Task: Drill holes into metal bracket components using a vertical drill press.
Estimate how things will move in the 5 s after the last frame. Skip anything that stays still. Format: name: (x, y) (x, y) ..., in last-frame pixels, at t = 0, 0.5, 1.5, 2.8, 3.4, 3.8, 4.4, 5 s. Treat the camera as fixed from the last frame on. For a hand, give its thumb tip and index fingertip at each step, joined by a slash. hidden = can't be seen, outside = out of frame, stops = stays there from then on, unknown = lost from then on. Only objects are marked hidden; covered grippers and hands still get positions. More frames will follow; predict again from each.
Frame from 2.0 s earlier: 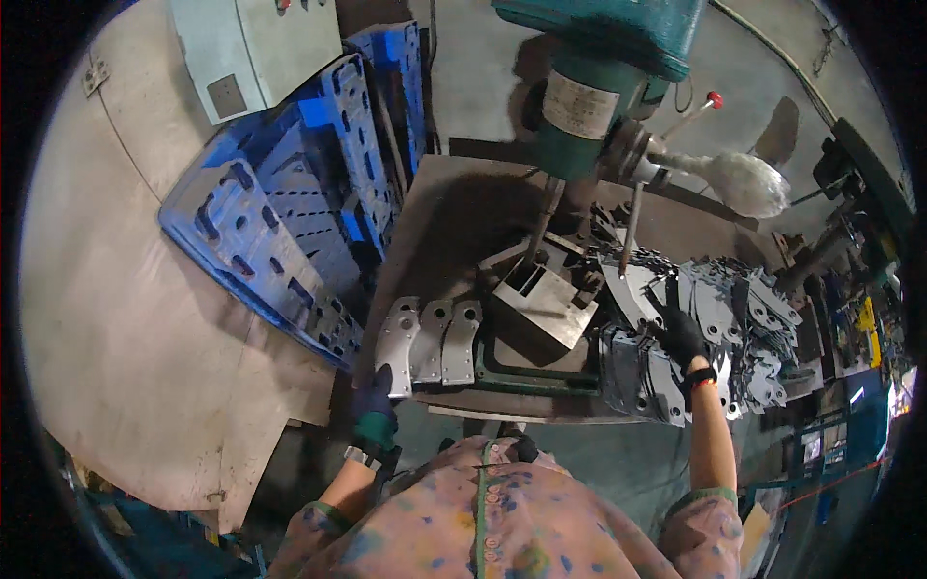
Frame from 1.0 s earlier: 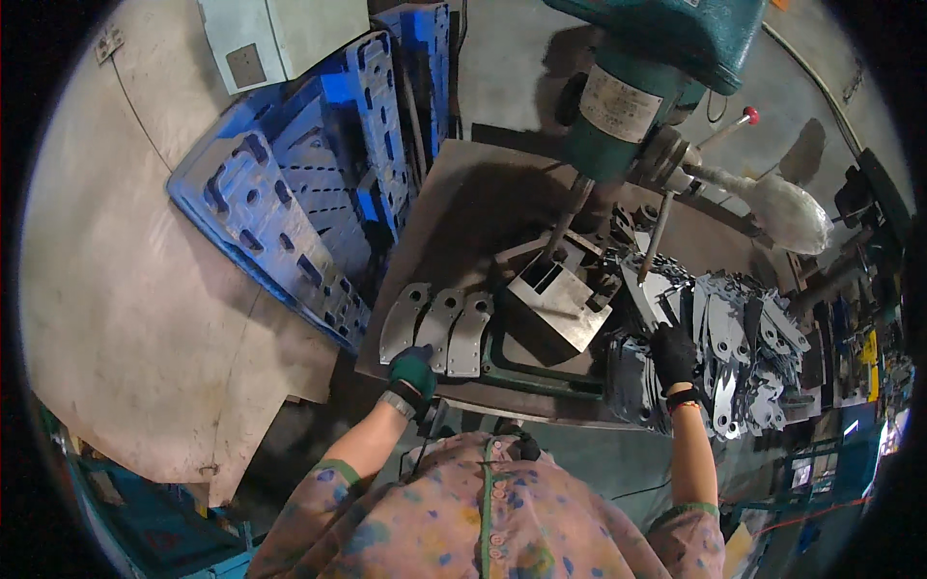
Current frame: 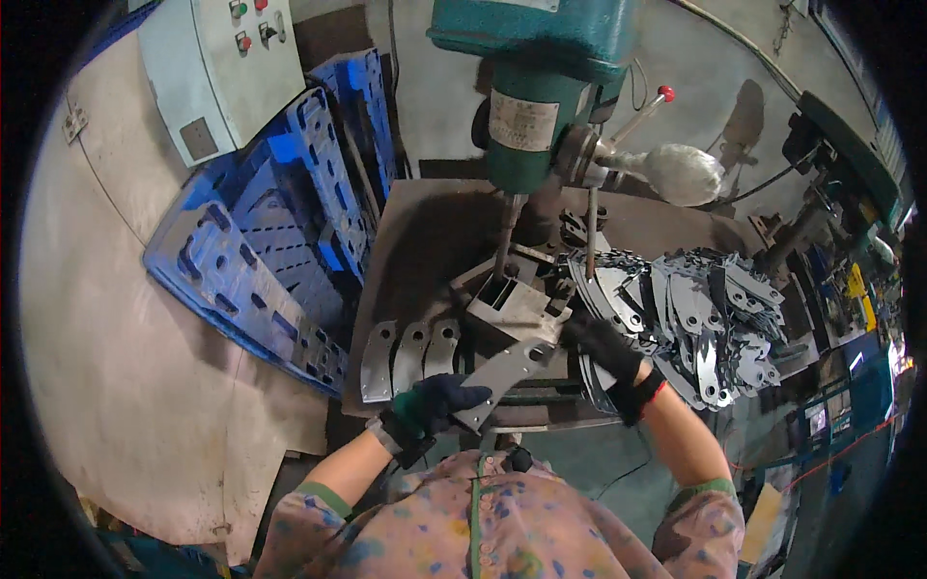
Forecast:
curved metal bracket: (503, 376) (486, 309) (486, 306) (481, 298) (485, 316) (368, 361) (369, 359) (376, 355)
left hand: (480, 396)/(488, 390) (487, 321)/(490, 337) (486, 319)/(478, 334) (485, 318)/(483, 328) (471, 330)/(467, 329) (363, 378)/(359, 374) (361, 387)/(358, 371) (380, 359)/(372, 345)
right hand: (578, 317)/(566, 317) (690, 141)/(639, 122) (566, 258)/(596, 229) (591, 208)/(597, 200) (635, 199)/(583, 189) (635, 273)/(605, 272) (632, 408)/(642, 382) (653, 411)/(648, 392)

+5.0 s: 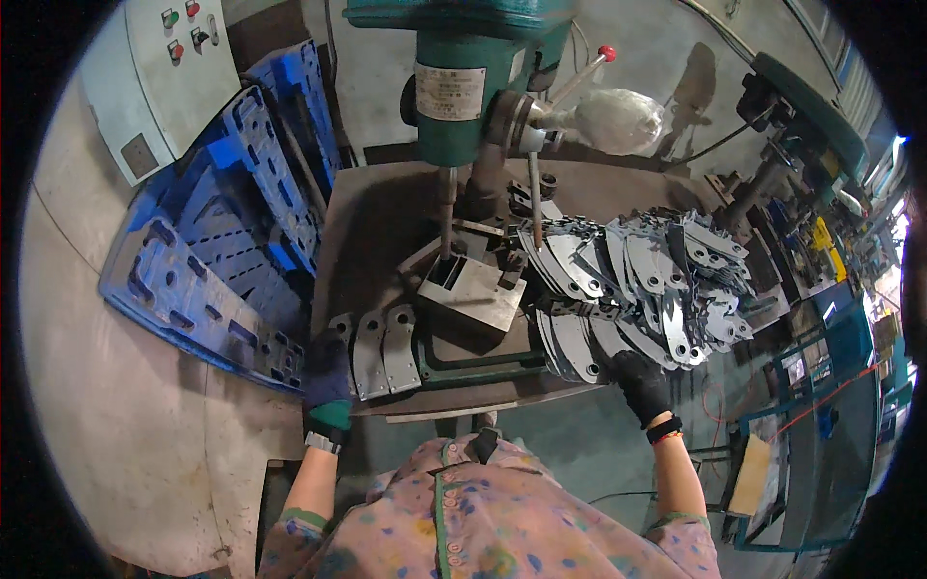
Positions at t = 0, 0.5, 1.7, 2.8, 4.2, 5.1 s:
curved metal bracket: (611, 342) (544, 372) (443, 289) (441, 289) (451, 302) (343, 354)
left hand: (346, 351)/(336, 337) (493, 379)/(488, 349) (442, 302)/(450, 312) (439, 307)/(444, 317) (444, 319)/(444, 316) (337, 386)/(327, 368)
right hand: (629, 380)/(621, 361) (594, 340)/(586, 335) (518, 249)/(545, 185) (525, 220)/(529, 208) (641, 110)/(574, 106) (646, 334)/(643, 318)

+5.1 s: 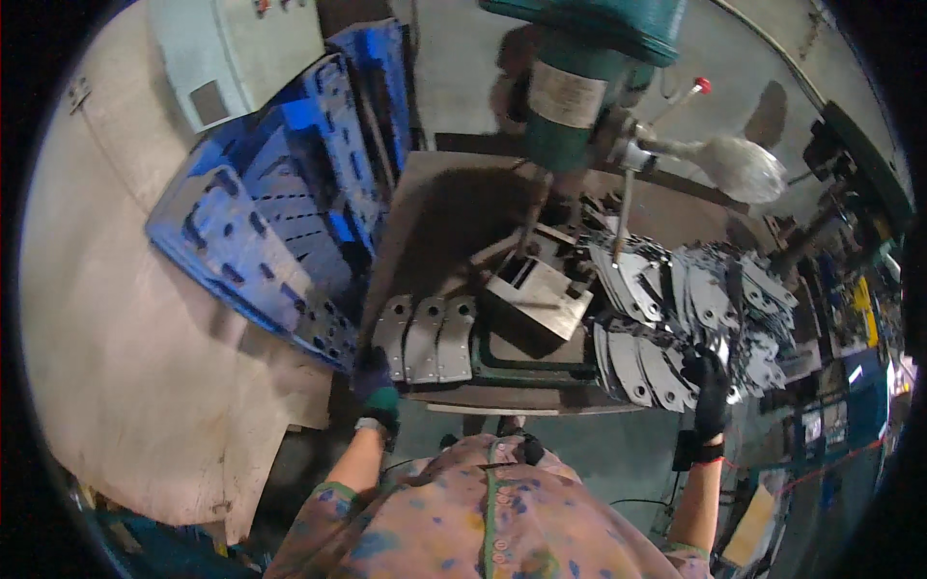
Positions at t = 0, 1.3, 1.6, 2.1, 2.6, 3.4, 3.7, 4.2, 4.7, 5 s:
curved metal bracket: hidden (696, 380) (652, 366) (513, 308) (508, 286) stops
left hand: (380, 366)/(373, 347) (524, 392)/(522, 378) (568, 382)/(568, 346) (507, 331)/(511, 338) (506, 299)/(510, 309) (506, 308)/(502, 314) (513, 308)/(511, 308) (501, 302)/(502, 310) (504, 297)/(509, 304) (499, 309)/(499, 316)
right hand: (697, 364)/(696, 348) (687, 415)/(687, 398) (692, 378)/(688, 370) (736, 233)/(724, 198) (684, 182)/(682, 115) (593, 251)/(608, 231) (604, 236)/(613, 232) (606, 219)/(610, 217) (610, 213)/(615, 202) (593, 256)/(585, 250)

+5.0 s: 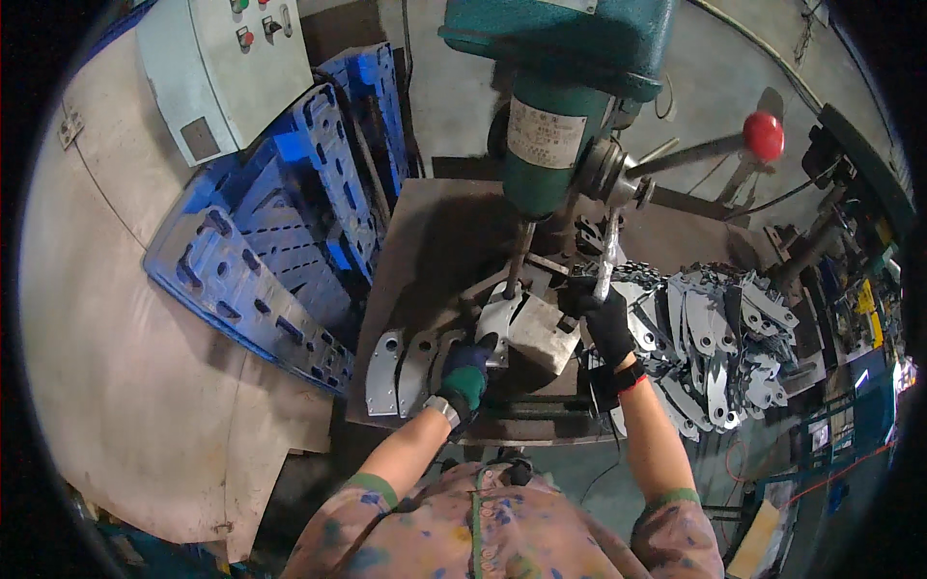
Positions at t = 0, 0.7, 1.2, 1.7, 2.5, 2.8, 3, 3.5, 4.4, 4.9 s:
curved metal bracket: (495, 320) (457, 373) (448, 378) (445, 367) stops
curved metal bracket: hidden hidden hidden hidden (699, 317) (717, 305) (676, 326) (495, 380) (494, 321) (494, 323)
left hand: (486, 345)/(487, 351) (453, 411)/(458, 409) (457, 432)/(446, 417) (435, 421)/(440, 405) (418, 424)/(426, 416) (435, 424)/(446, 422) (447, 409)/(460, 409) (474, 407)/(485, 409) (490, 339)/(503, 357) (493, 341)/(499, 355)
right hand: (577, 294)/(570, 286) (603, 308)/(571, 313) (544, 418)/(534, 414) (686, 422)/(701, 407) (695, 347)/(697, 337) (733, 334)/(739, 323) (723, 340)/(715, 331) (661, 291)/(657, 255) (587, 311)/(580, 271) (581, 300)/(619, 261)

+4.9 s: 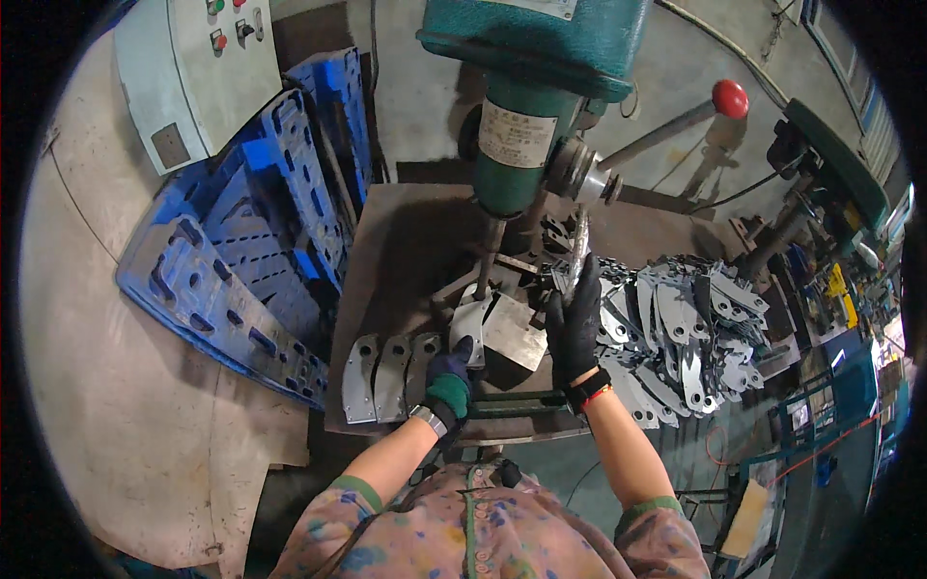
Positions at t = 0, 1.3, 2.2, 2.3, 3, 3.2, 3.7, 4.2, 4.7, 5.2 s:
curved metal bracket: (468, 323) (472, 323) (432, 379) (421, 385) (425, 379) stops
three-spoke drill press feed handle: (595, 179) (621, 192) (594, 181) stops
left hand: (468, 340)/(474, 354) (471, 344)/(475, 351) (428, 406)/(435, 403) (419, 413)/(428, 410) (389, 417)/(394, 411) (389, 416)/(400, 416) (367, 444)/(369, 439) (342, 399)/(353, 396) (579, 448)/(617, 463) (670, 571)/(684, 559)
right hand: (554, 294)/(591, 254) (595, 221)/(596, 212) (539, 328)/(510, 327) (509, 359)/(487, 363) (415, 423)/(403, 427) (413, 434)/(400, 436) (424, 422)/(412, 421) (504, 425)/(486, 411) (685, 539)/(663, 513) outside/(695, 571)

